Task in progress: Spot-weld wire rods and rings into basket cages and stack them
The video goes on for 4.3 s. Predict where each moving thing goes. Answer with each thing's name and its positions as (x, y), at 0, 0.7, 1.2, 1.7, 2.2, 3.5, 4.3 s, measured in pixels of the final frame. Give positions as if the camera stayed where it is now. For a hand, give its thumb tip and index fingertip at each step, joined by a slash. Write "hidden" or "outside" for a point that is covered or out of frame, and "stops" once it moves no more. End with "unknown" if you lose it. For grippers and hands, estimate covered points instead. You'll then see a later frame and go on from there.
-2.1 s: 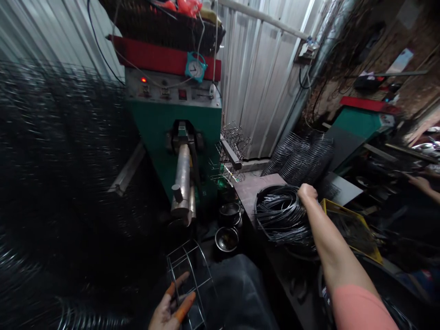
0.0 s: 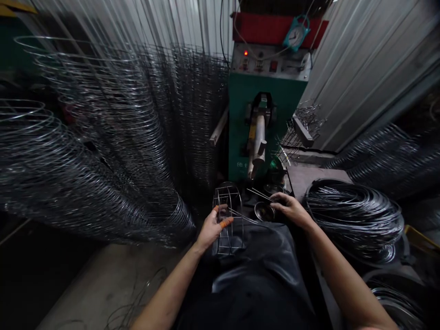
round wire basket cage: (228, 220) (236, 203) (241, 197) (242, 195) (241, 195) (242, 190) (242, 189)
pair of curved wire rods: (253, 204) (258, 196) (259, 186) stops
left hand: (232, 218)/(227, 207) (239, 192)/(236, 194) (243, 184)/(239, 186) (244, 182)/(240, 184) (245, 181)/(240, 183) (244, 179)/(239, 181) (245, 175)/(239, 177)
right hand: (271, 204)/(270, 202) (273, 193)/(270, 192) (272, 183)/(269, 183) (271, 181)/(269, 182) (271, 181)/(268, 181) (263, 183)/(263, 185) (263, 179)/(263, 181)

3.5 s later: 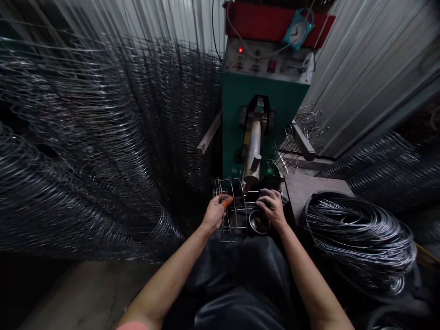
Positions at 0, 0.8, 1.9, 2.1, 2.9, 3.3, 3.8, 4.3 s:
round wire basket cage: (232, 210) (232, 208) (232, 209) (231, 208) (222, 277) (229, 260) (225, 248) (228, 230)
pair of curved wire rods: (253, 199) (253, 200) (252, 200) (252, 196) (280, 199) (271, 229) (270, 231) (263, 216)
left hand: (234, 198)/(229, 198) (235, 192)/(230, 193) (236, 188)/(231, 191) (234, 194)/(229, 195) (202, 236)/(216, 241) (205, 238)/(223, 245) (229, 263)/(216, 235) (229, 229)/(223, 225)
right hand: (257, 201)/(257, 202) (257, 195)/(257, 197) (255, 192)/(257, 194) (255, 200)/(255, 200) (255, 293)/(248, 287) (258, 290)/(249, 281) (256, 254)/(249, 249) (261, 235)/(258, 229)

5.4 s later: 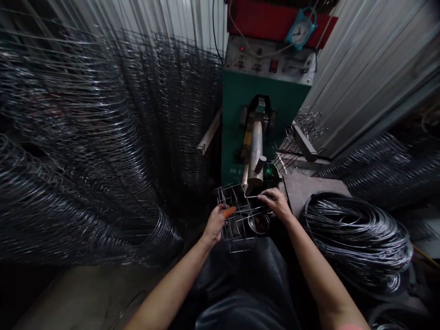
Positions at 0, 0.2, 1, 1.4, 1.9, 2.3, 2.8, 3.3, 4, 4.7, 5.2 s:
round wire basket cage: (235, 218) (236, 218) (237, 216) (235, 211) (236, 211) (236, 209) (232, 212) (223, 253) (229, 265) (261, 299) outside
pair of curved wire rods: (256, 203) (257, 202) (258, 200) (256, 196) (257, 198) (257, 196) (257, 201) (273, 213) (269, 201) (243, 252) (272, 202)
left hand: (234, 208)/(230, 207) (234, 207)/(230, 207) (233, 207)/(229, 207) (232, 202)/(227, 202) (232, 199)/(227, 199) (230, 197)/(226, 197) (226, 208)/(223, 206) (187, 236)/(202, 235) (203, 240)/(214, 247) (213, 255)/(207, 221) unknown
right hand: (258, 195)/(259, 198) (258, 194)/(259, 197) (258, 204)/(260, 204) (256, 198)/(258, 199) (253, 196)/(255, 198) (251, 193)/(254, 195) (256, 208)/(258, 203) (305, 244)/(299, 231) (307, 227)/(301, 221) (259, 273)/(257, 255) (292, 219)/(285, 205)

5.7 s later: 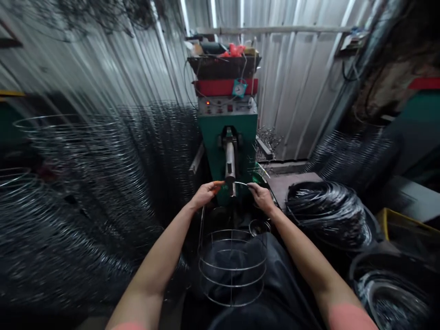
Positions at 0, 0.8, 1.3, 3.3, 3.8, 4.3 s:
round wire basket cage: (232, 267) (213, 295) (224, 303) (240, 280) stops
pair of curved wire rods: (235, 182) (224, 193) (234, 209) (230, 194) stops
left hand: (222, 191)/(225, 185) (213, 204)/(216, 195) (231, 215)/(230, 211) (223, 200)/(227, 199) stops
right hand: (249, 191)/(245, 188) (238, 202)/(232, 195) (246, 216)/(239, 210) (237, 197)/(236, 198) stops

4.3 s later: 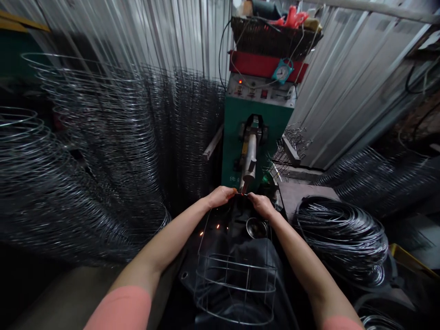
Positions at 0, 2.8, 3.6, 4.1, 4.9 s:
round wire basket cage: (236, 289) (191, 273) (220, 242) (214, 242) (212, 252)
pair of curved wire rods: (243, 193) (222, 228) (254, 218) (247, 216) (246, 216)
left hand: (235, 198)/(238, 199) (186, 279)/(185, 276) (219, 254)/(215, 251) (215, 254)/(211, 251) (241, 233)/(237, 219)

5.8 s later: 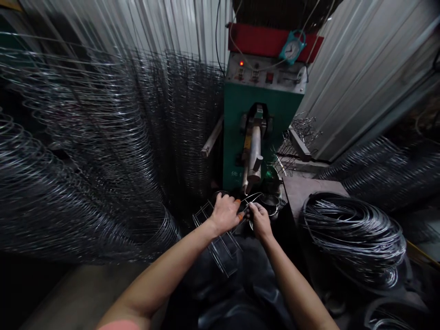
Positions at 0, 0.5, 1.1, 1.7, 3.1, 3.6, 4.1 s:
round wire basket cage: (217, 238) (220, 233) (220, 229) (217, 245) (233, 287) (228, 272) (229, 275)
pair of curved wire rods: (250, 199) (249, 196) (250, 198) (255, 205) (262, 229) (255, 222) (256, 227)
left hand: (244, 212)/(239, 206) (246, 204)/(241, 201) (243, 201)/(237, 198) (244, 217)/(238, 211) (237, 260)/(241, 254) (239, 235)/(244, 226) (253, 248)/(244, 233)
right hand: (249, 202)/(248, 208) (251, 197)/(250, 202) (242, 234)/(238, 234) (238, 258)/(233, 258) (317, 292)/(312, 288) unknown

